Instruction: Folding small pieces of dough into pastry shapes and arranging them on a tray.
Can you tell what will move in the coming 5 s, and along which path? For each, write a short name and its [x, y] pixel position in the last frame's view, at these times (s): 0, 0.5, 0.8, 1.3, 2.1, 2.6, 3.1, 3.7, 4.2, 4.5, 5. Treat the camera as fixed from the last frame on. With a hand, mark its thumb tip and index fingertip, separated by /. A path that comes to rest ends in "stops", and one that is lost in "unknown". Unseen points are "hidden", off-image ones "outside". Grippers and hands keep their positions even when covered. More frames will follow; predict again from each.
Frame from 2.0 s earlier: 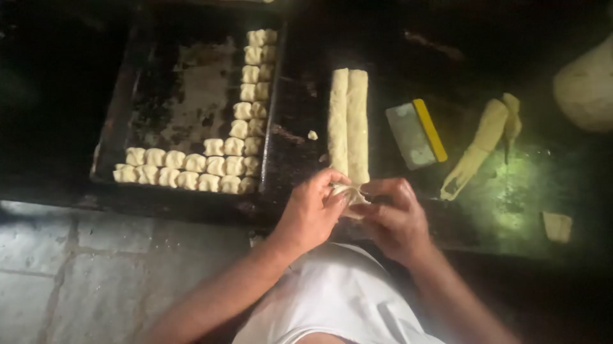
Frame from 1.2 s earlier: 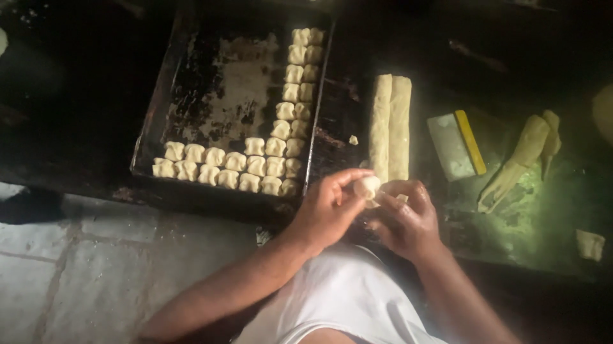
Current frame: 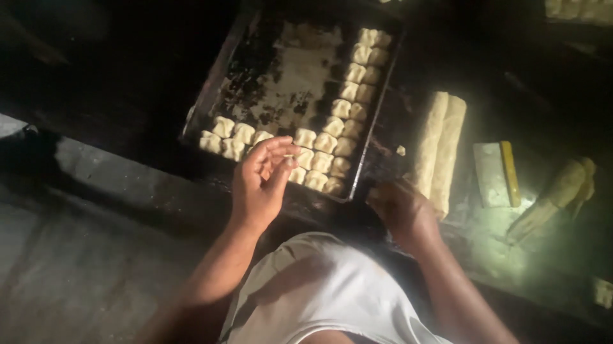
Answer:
small dough piece: [377, 197] [327, 117] [303, 123] [314, 123] [292, 111] [304, 111] stops
small dough piece: [603, 292] hidden hidden hidden hidden hidden [482, 250] [386, 191] [401, 201] [399, 204] [408, 203]
left hand: [291, 164]/[292, 143] [280, 148]/[275, 129] [300, 124]/[298, 108] [312, 123]/[314, 116] [288, 110]/[291, 100] [308, 95]/[306, 72] [405, 211]/[406, 201] [376, 201]/[379, 187] [391, 207]/[397, 198] [394, 218]/[400, 208] [396, 198]/[406, 193]
right hand: [379, 204]/[379, 187] [324, 125]/[332, 112] [366, 147]/[364, 134] [409, 208]/[409, 194] [433, 222]/[437, 214] [573, 277]/[574, 254] [492, 264]/[503, 251] [506, 198]/[513, 201] [427, 235]/[427, 228] [402, 205]/[405, 193] [400, 225]/[407, 215]

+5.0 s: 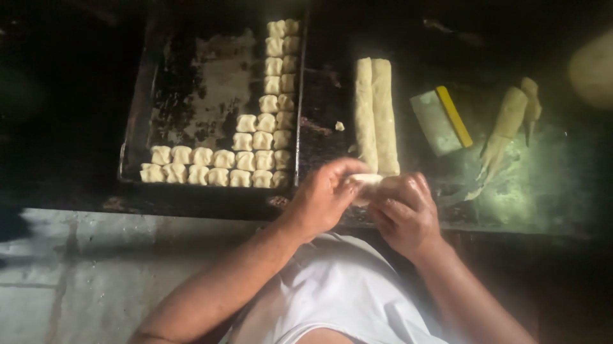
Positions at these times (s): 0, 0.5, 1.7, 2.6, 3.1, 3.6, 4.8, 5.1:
small dough piece: [365, 184] [386, 190] [364, 185] [340, 184] [322, 160] [244, 100] [276, 92] [276, 92]
long dough strip: [385, 118] [385, 118] [385, 118] [385, 118] [385, 118] [385, 118] [390, 202] [521, 195]
left hand: [359, 181]/[369, 174] [379, 207]/[370, 201] [359, 186]/[372, 173] [300, 168]/[285, 132] [228, 167]/[220, 144] [241, 118]/[237, 105] [377, 162]/[390, 138] [433, 187]/[448, 170]
right hand: [372, 206]/[373, 195] [399, 193]/[400, 183] [379, 203]/[381, 184] [349, 175]/[345, 166] [330, 160]/[328, 143] [308, 103]/[304, 93] [423, 232]/[421, 192] outside

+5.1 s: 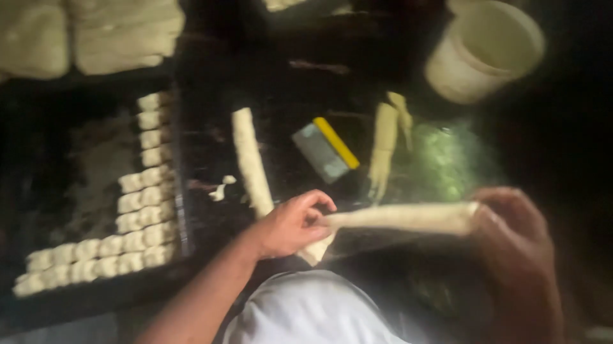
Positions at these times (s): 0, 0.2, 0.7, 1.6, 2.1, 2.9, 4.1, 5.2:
long dough strip: [395, 219] [416, 204] [415, 212] [397, 218] [381, 221] [331, 234] [363, 228] hidden
dough scraper with yellow handle: [326, 150] [326, 150] [326, 150] [326, 150] [326, 150] [326, 150] [361, 240] [501, 176]
left hand: [322, 231]/[334, 210] [369, 217]/[373, 212] [374, 226]/[377, 215] [342, 237]/[346, 227] [330, 244]/[324, 232] [274, 266]/[270, 259] [295, 254]/[284, 252] [306, 240]/[296, 244]
right hand: [471, 216]/[466, 203] [489, 193]/[501, 176] [435, 218]/[439, 201] [381, 243]/[383, 225] [352, 252]/[347, 235] [333, 228]/[331, 218] [375, 232]/[382, 225] [496, 166]/[512, 154]

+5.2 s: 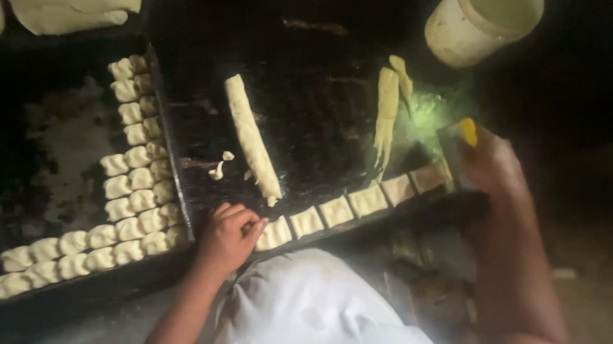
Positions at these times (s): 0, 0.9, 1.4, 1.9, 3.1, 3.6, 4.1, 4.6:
dough scraper with yellow handle: [458, 153] [269, 148] stops
small dough piece: [251, 241] [278, 257] [205, 224] [144, 214] [233, 214] [254, 223] [245, 227] [225, 217]
left hand: [264, 224]/[253, 229] [269, 262]/[264, 248] [190, 238]/[195, 226] [133, 229]/[130, 203] [222, 233]/[220, 227] [246, 237]/[240, 245] [233, 248]/[230, 247] [216, 243]/[204, 235]
right hand: [454, 143]/[470, 130] [299, 248]/[284, 235] [246, 208]/[232, 198] [219, 198]/[215, 195] [238, 206]/[235, 196] [265, 220]/[249, 205] [250, 205]/[256, 192] [239, 213]/[234, 204]

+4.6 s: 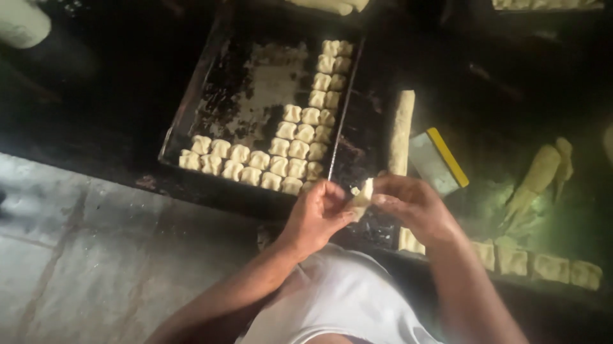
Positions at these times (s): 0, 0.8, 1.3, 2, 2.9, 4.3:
small dough piece: [361, 198] [383, 193] [360, 218] [331, 156] [304, 93] [309, 96]
small dough piece: [411, 241] [411, 241] hidden hidden hidden [375, 200]
left hand: [354, 214]/[346, 203] [379, 199]/[380, 183] [336, 192]/[334, 157] [255, 167]/[256, 149] [302, 85]/[299, 88] [366, 195]/[372, 190]
right hand: [378, 201]/[373, 191] [389, 223]/[393, 214] [365, 217]/[366, 198] [337, 165]/[337, 144] [391, 174]/[394, 172] [492, 220]/[495, 208]

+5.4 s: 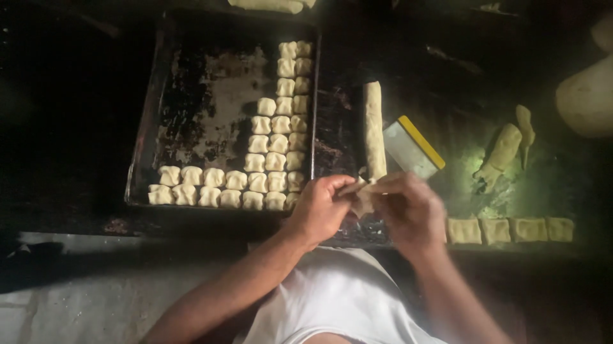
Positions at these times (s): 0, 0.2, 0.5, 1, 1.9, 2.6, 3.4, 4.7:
small dough piece: [360, 196] [359, 198] [370, 201] [386, 198] [324, 173] [307, 169] [344, 185] [311, 134]
left hand: [361, 200]/[366, 194] [363, 213]/[366, 192] [368, 204]/[380, 195] [372, 200]/[377, 191] [332, 183]/[332, 162] [313, 176]/[309, 155] [349, 195]/[345, 174] [237, 183]/[245, 175]
right hand: [380, 192]/[382, 187] [374, 196]/[382, 177] [377, 197]/[382, 189] [382, 199]/[388, 194] [373, 201]/[374, 181] [335, 201]/[336, 191] [363, 207]/[367, 200] [321, 144]/[318, 122]

